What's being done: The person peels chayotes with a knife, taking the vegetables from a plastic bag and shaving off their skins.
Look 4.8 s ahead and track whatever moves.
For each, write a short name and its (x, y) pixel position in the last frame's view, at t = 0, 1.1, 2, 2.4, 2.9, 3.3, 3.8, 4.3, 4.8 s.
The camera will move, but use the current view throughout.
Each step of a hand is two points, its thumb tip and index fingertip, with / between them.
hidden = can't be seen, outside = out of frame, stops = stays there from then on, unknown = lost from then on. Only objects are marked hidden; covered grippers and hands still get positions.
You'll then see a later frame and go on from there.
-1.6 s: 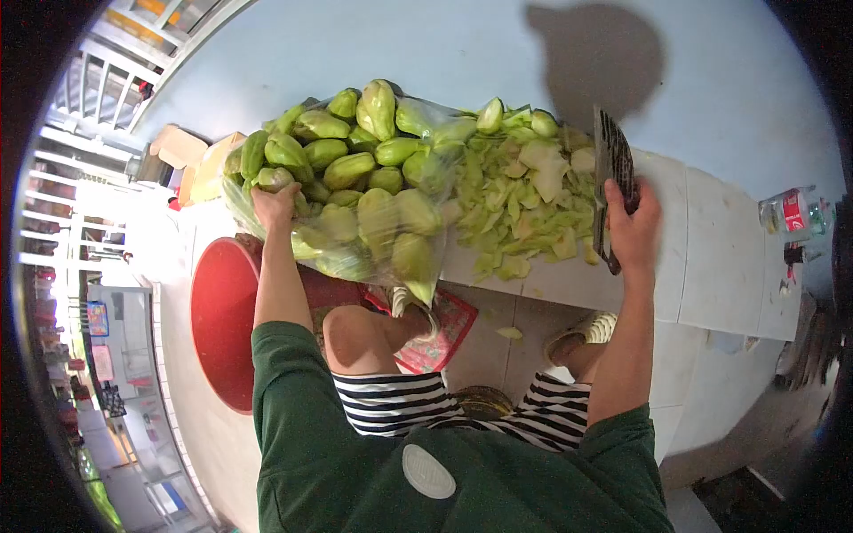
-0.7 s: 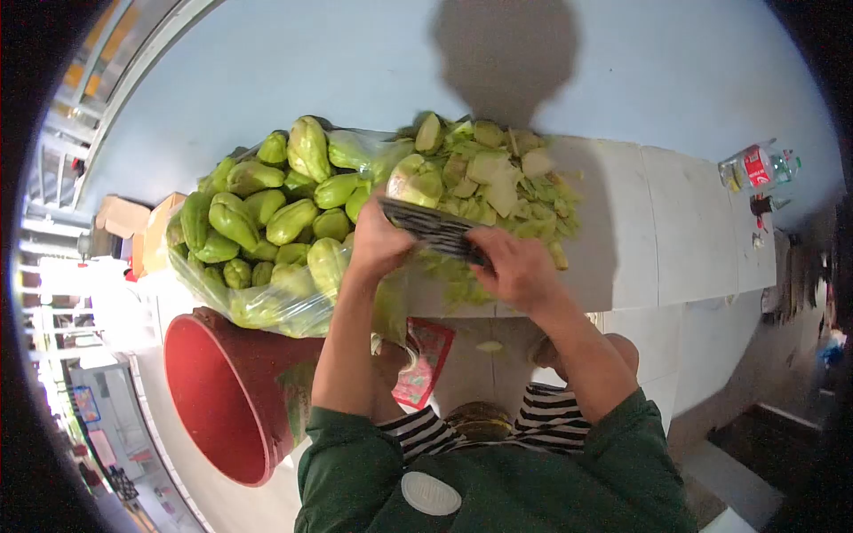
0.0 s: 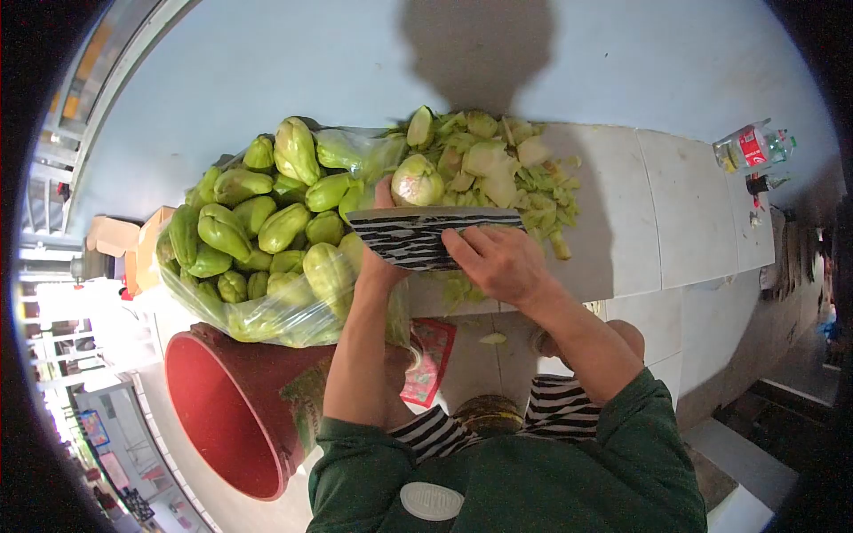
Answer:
striped-blade knife: (429, 237) (443, 229) (488, 155) (494, 155) (500, 160) (504, 155) (498, 160) (458, 198) (509, 200)
pale blemished chayote: (417, 183) (420, 182) (407, 183) (396, 165) (439, 167) stops
long green chayote: (224, 231) (224, 231) (224, 231) (224, 231) (224, 231) (214, 227) (218, 211) (355, 188) (397, 203)
left hand: (436, 223)/(396, 175) (427, 218)/(418, 175) (423, 230)/(408, 169) (396, 192)/(367, 173) (383, 203)/(362, 180) (233, 228)/(194, 240) (230, 207)/(211, 211) (319, 206)/(353, 186) (377, 223)/(398, 185)
right hand: (461, 258)/(451, 237) (480, 240)/(467, 217) (513, 188)/(521, 173) (514, 183)/(521, 174) (512, 185)/(521, 176) (523, 186)/(534, 178) (518, 191)/(529, 182) (488, 218)/(497, 202) (503, 203)/(510, 195)

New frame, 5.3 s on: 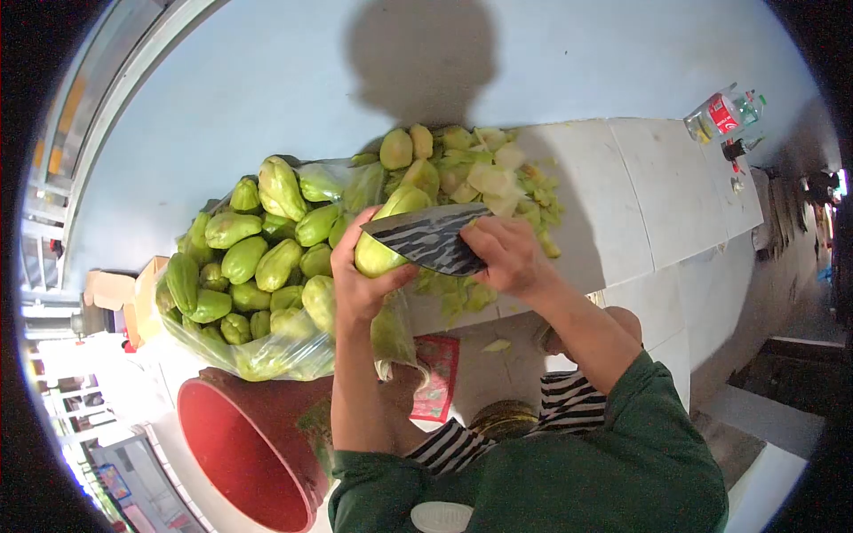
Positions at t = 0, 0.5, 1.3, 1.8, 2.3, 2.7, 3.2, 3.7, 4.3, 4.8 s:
striped-blade knife: (429, 237) (434, 246) (455, 184) (441, 193) (421, 240) (417, 253) (427, 236) (446, 189) (423, 252) (440, 222)
long green chayote: (391, 229) (407, 214) (370, 243) (322, 246) (373, 214) (385, 215) (373, 223) (355, 224) (384, 208) (382, 203)
left hand: (418, 271)/(386, 213) (421, 270)/(395, 209) (326, 240)/(364, 208) (329, 262)/(339, 214) (410, 235)/(366, 198) (415, 234)/(374, 198) (407, 247)/(366, 199) (360, 257)/(362, 205) (404, 225)/(390, 196) (404, 236)/(395, 203)
right hand: (469, 269)/(466, 238) (478, 279)/(473, 241) (473, 202)/(482, 199) (470, 228)/(471, 205) (456, 265)/(441, 236) (454, 264)/(444, 244) (456, 247)/(452, 235) (474, 214)/(475, 194) (462, 263)/(454, 239) (472, 237)/(469, 224)

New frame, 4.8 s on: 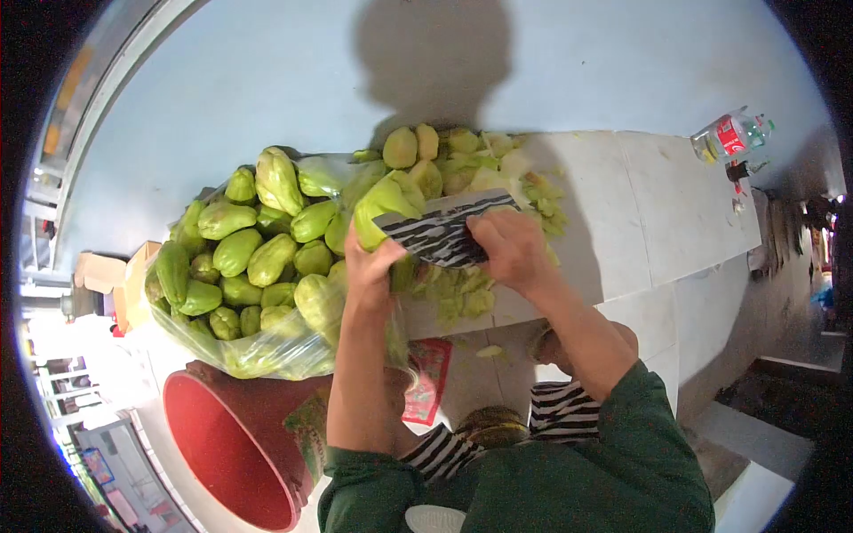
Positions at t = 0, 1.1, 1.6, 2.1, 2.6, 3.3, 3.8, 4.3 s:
striped-blade knife: (444, 231) (430, 253) (471, 189) (482, 203) (414, 264) (426, 241) (427, 244) (435, 216)
long green chayote: (386, 209) (388, 211) (386, 220) (364, 223) (398, 218) (389, 222) (384, 224) (399, 244)
left hand: (407, 243)/(398, 207) (398, 228)/(390, 199) (398, 229)/(387, 202) (324, 211)/(366, 191) (368, 207)/(403, 194) (362, 206)/(397, 201) (357, 209)/(389, 198) (364, 216)/(394, 209)
right hand: (476, 248)/(474, 235) (464, 261)/(463, 242) (481, 208)/(490, 200) (480, 220)/(494, 203) (450, 278)/(440, 258) (462, 263)/(463, 244) (467, 267)/(467, 241) (461, 251)/(471, 231)

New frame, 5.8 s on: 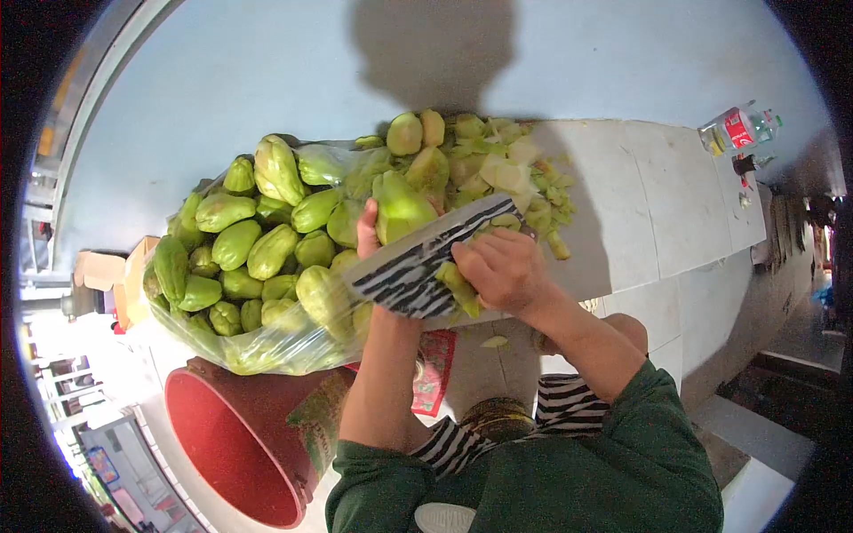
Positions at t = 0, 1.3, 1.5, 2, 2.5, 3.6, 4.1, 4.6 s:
striped-blade knife: (424, 263) (441, 221) (448, 196) (453, 189) (426, 263) (434, 241) (442, 218) (439, 236)
long green chayote: (401, 211) (398, 218) (411, 221) (395, 215) (389, 210) (384, 210) (393, 219) (394, 208)
left hand: (364, 203)/(407, 190) (369, 206)/(398, 187) (378, 208)/(412, 189) (359, 202)/(393, 178) (347, 206)/(403, 182) (344, 205)/(387, 177) (354, 207)/(395, 180) (363, 206)/(409, 179)
right hand: (464, 269)/(462, 254) (474, 240)/(484, 223) (477, 232)/(486, 211) (486, 221)/(492, 204) (466, 271)/(458, 256) (472, 251)/(473, 231) (479, 244)/(484, 219) (482, 258)/(487, 232)

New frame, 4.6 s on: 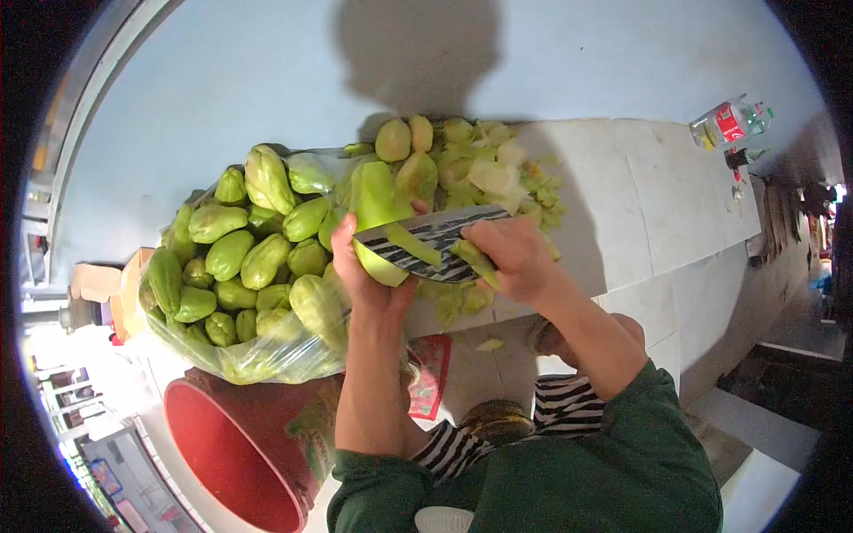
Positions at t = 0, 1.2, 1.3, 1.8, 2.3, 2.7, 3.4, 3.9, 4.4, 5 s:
striped-blade knife: (426, 244) (435, 221) (423, 255) (416, 264) (430, 231) (433, 222) (441, 189) (416, 262) (420, 265) (419, 269)
long green chayote: (380, 217) (362, 223) (363, 218) (380, 218) (371, 226) (383, 229) (399, 231) (375, 219) (381, 213) (382, 214)
left hand: (349, 216)/(394, 188) (321, 214)/(360, 184) (321, 217)/(365, 192) (338, 216)/(384, 194) (347, 217)/(376, 195) (356, 218)/(384, 200) (356, 224)/(392, 196) (335, 217)/(379, 191) (348, 209)/(382, 189) (348, 208)/(380, 190)
right hand: (470, 264)/(474, 238) (472, 241)/(474, 218) (463, 263)/(458, 242) (458, 273)/(451, 257) (468, 252)/(472, 241) (472, 247)/(474, 233) (479, 215)/(486, 201) (462, 270)/(454, 254) stops

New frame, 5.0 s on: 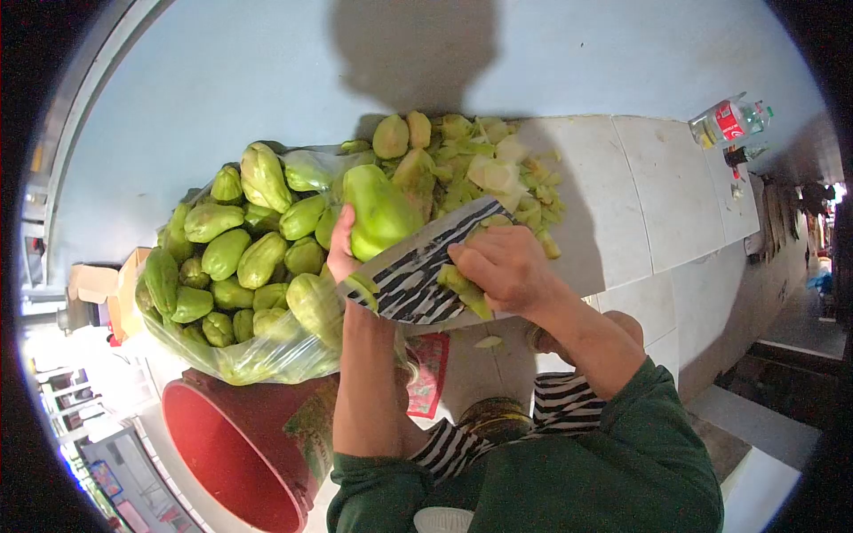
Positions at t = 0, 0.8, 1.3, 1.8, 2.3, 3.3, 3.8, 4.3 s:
striped-blade knife: (418, 268) (426, 231) (423, 234) (452, 178) (430, 227) (433, 223) (437, 221) (449, 189)
long green chayote: (380, 212) (368, 228) (379, 230) (402, 234) (367, 220) (367, 223) (375, 226) (403, 238)
left hand: (345, 206)/(378, 188) (334, 211)/(364, 188) (349, 218)/(382, 197) (364, 217)/(398, 198) (335, 211)/(366, 191) (337, 211)/(361, 191) (348, 216)/(375, 195) (378, 227)/(406, 204)
right hand: (465, 274)/(458, 257) (460, 249)/(465, 238) (458, 245)/(466, 236) (484, 209)/(489, 190) (468, 250)/(466, 226) (468, 248)/(472, 232) (469, 247)/(479, 232) (470, 225)/(479, 207)

